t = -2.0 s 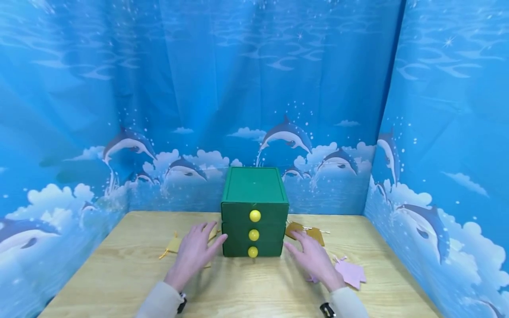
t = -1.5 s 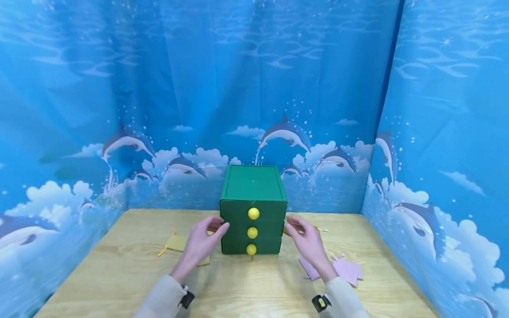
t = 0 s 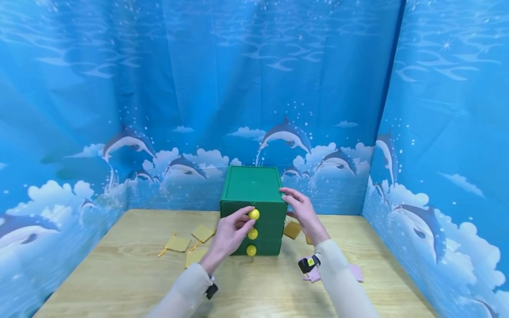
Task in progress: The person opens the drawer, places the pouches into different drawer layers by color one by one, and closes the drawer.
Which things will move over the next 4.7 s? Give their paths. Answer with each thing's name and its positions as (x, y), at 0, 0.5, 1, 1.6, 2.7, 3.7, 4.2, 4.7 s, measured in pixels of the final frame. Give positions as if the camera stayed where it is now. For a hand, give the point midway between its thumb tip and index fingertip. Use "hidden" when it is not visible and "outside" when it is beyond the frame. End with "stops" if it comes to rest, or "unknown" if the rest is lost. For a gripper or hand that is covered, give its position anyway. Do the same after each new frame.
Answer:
green drawer with yellow knob: (254, 211) (254, 212) (255, 215) (255, 217) (255, 223) stops
left hand: (255, 215) (258, 215) (258, 222) (258, 230) (259, 240) (255, 243) (232, 234) (214, 226)

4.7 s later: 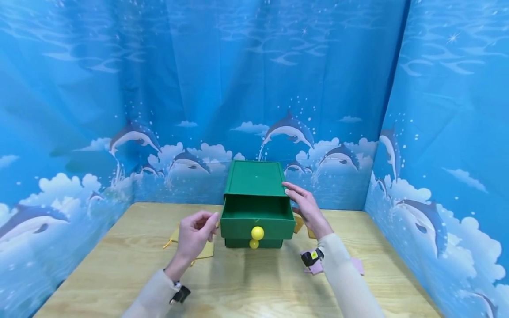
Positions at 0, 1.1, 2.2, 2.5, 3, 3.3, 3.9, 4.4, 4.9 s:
yellow drawstring pouch: (204, 251) (204, 251) (204, 251) (204, 251) (204, 251) (203, 249) (203, 250) (203, 247) (206, 226)
left hand: (217, 219) (208, 223) (201, 244) (198, 248) (197, 252) (197, 253) (196, 254) (198, 249) (201, 228)

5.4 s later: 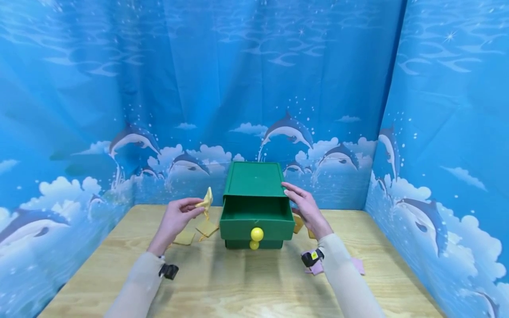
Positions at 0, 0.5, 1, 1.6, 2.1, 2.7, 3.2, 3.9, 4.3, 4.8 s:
yellow drawstring pouch: (207, 200) (217, 193) (232, 194) (252, 201) (260, 206) (266, 209) (271, 211) (272, 213) (267, 217) (267, 217)
left hand: (203, 204) (212, 197) (227, 199) (245, 205) (254, 208) (258, 211) (263, 213) (264, 214) (264, 211) (263, 204)

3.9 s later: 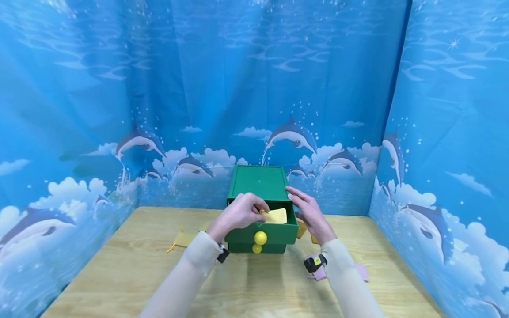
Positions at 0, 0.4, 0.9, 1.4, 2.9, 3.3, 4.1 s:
left hand: (268, 217) (268, 214) (267, 207) (256, 204) (222, 209) (213, 213) (196, 226)

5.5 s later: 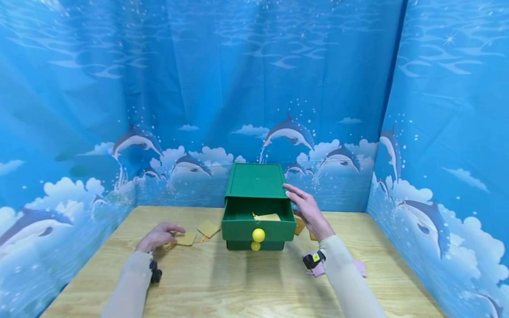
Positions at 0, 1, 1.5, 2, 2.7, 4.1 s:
yellow drawstring pouch: (185, 238) (185, 243) (186, 243) (187, 229) (196, 210) (241, 192)
left hand: (179, 239) (180, 245) (182, 242) (183, 227) (192, 209) (231, 194)

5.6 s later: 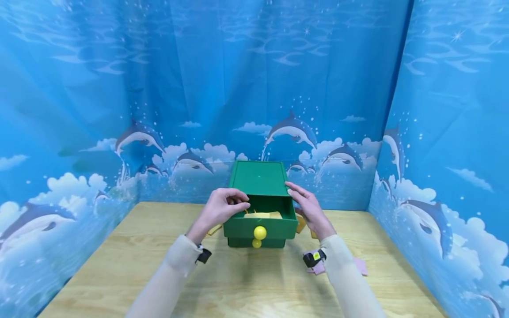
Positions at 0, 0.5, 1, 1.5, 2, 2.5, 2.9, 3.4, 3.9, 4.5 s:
yellow drawstring pouch: (214, 230) (214, 230) (214, 230) (214, 230) (214, 230) (214, 230) (214, 230) (210, 229) (205, 236) (203, 242)
left hand: (248, 204) (237, 195) (224, 195) (219, 201) (215, 209) (213, 216) (212, 221) (209, 230) (208, 236) (206, 242)

